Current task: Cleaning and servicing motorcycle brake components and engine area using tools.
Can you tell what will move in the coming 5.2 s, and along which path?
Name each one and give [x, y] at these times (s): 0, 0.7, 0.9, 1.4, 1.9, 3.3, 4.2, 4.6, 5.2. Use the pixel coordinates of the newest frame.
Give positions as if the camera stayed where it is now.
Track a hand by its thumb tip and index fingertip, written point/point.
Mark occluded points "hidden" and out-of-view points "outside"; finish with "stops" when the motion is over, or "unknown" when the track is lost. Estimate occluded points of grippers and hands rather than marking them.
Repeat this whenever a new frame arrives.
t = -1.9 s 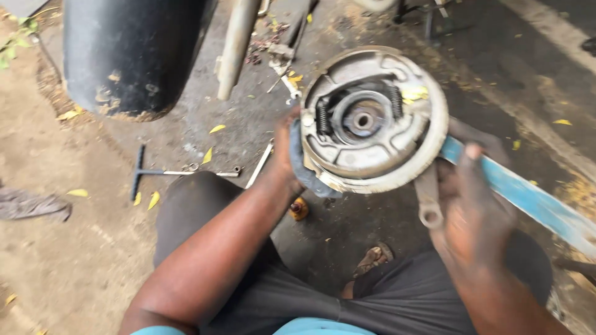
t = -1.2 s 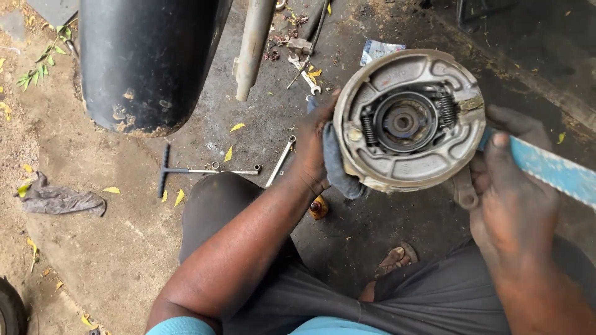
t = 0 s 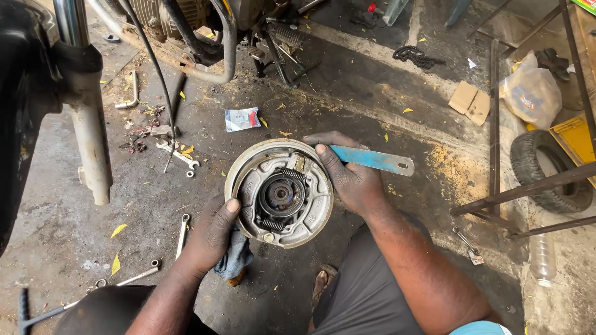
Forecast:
round metal drum brake plate with shoes: [279, 194] [286, 198] [285, 201] [282, 205] [235, 174] [217, 167] [230, 160] stops
blue hacksaw blade: [369, 159] [370, 164] [363, 172] [353, 174] [425, 128] [352, 161] [341, 165] [338, 166] [329, 181]
blue-grey rag: [235, 256] [232, 261] [234, 260] [237, 258] [225, 238] [223, 233] [227, 229] stops
left hand: [235, 203]/[251, 203] [269, 218]/[255, 205] [272, 215]/[257, 194] [266, 209]/[265, 195] [212, 171]/[232, 169] [191, 172]/[214, 165] [198, 167]/[221, 162] stops
right hand: [319, 146]/[307, 143] [319, 150]/[309, 144] [314, 156]/[306, 149] [309, 155]/[301, 139] [430, 98]/[442, 76] [316, 159]/[300, 148] [304, 164]/[304, 145] [298, 166]/[297, 151] [290, 165]/[288, 152]

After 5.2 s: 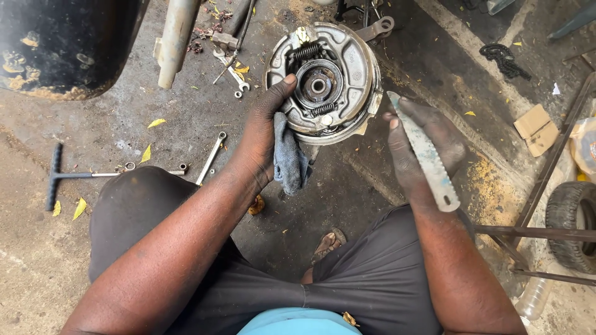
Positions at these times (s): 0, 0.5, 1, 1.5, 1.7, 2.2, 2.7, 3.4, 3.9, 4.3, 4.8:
round metal drum brake plate with shoes: [323, 84] [322, 83] [323, 82] [324, 87] [325, 92] [321, 94] [321, 96] [320, 92] stops
blue hacksaw blade: [425, 154] [424, 152] [419, 152] [430, 137] [441, 134] [431, 129] [435, 128] [429, 136] [426, 144] [427, 149] [424, 152]
left hand: [290, 80]/[310, 85] [291, 79]/[308, 88] [295, 81]/[307, 86] [301, 86]/[311, 92] [303, 91]/[312, 92] [299, 88]/[305, 89] [300, 87]/[305, 91] [296, 84]/[307, 91] stops
right hand: [390, 120]/[395, 105] [388, 122]/[396, 105] [389, 117]/[395, 104] [392, 117]/[396, 107] [393, 117]/[396, 108] [385, 115]/[388, 109] [384, 119]/[387, 115] [379, 126]/[382, 122] [383, 125]/[385, 120] stops

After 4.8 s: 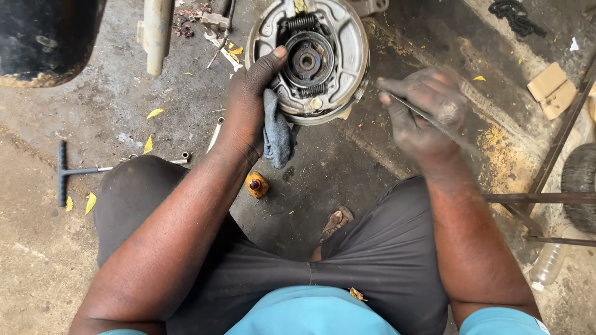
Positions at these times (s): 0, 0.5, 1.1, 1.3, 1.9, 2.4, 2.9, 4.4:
round metal drum brake plate with shoes: [307, 61] [309, 59] [310, 62] [310, 63] [313, 70] [307, 74] [308, 72] [310, 87]
blue hacksaw blade: [426, 117] [446, 104] [420, 131] [415, 134] [464, 72] [456, 79] [448, 80] [459, 80]
blue-grey rag: [277, 131] [277, 132] [274, 134] [272, 132] [269, 141] [266, 142] [265, 140] [264, 148]
left hand: [279, 53]/[296, 61] [281, 52]/[295, 60] [279, 51]/[295, 58] [278, 54]/[295, 62] [278, 59]/[292, 61] [272, 60]/[283, 58] [274, 59]/[283, 55] [277, 72]/[284, 68]
right hand: [378, 92]/[384, 82] [385, 93]/[385, 89] [375, 96]/[379, 92] [381, 97]/[381, 99] [415, 78]/[398, 94] [402, 83]/[392, 102] [398, 90]/[388, 107] [404, 87]/[393, 118]

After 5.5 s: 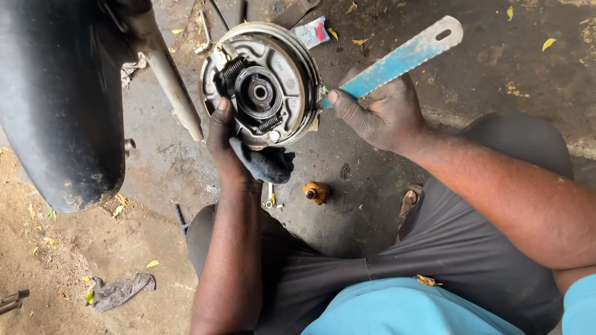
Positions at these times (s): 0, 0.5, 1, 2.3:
blue hacksaw blade: [393, 63] [377, 110] [359, 145] [355, 133]
right hand: [337, 93]/[342, 109] [332, 103]/[336, 102] [334, 108]/[332, 110] [339, 84]/[345, 93]

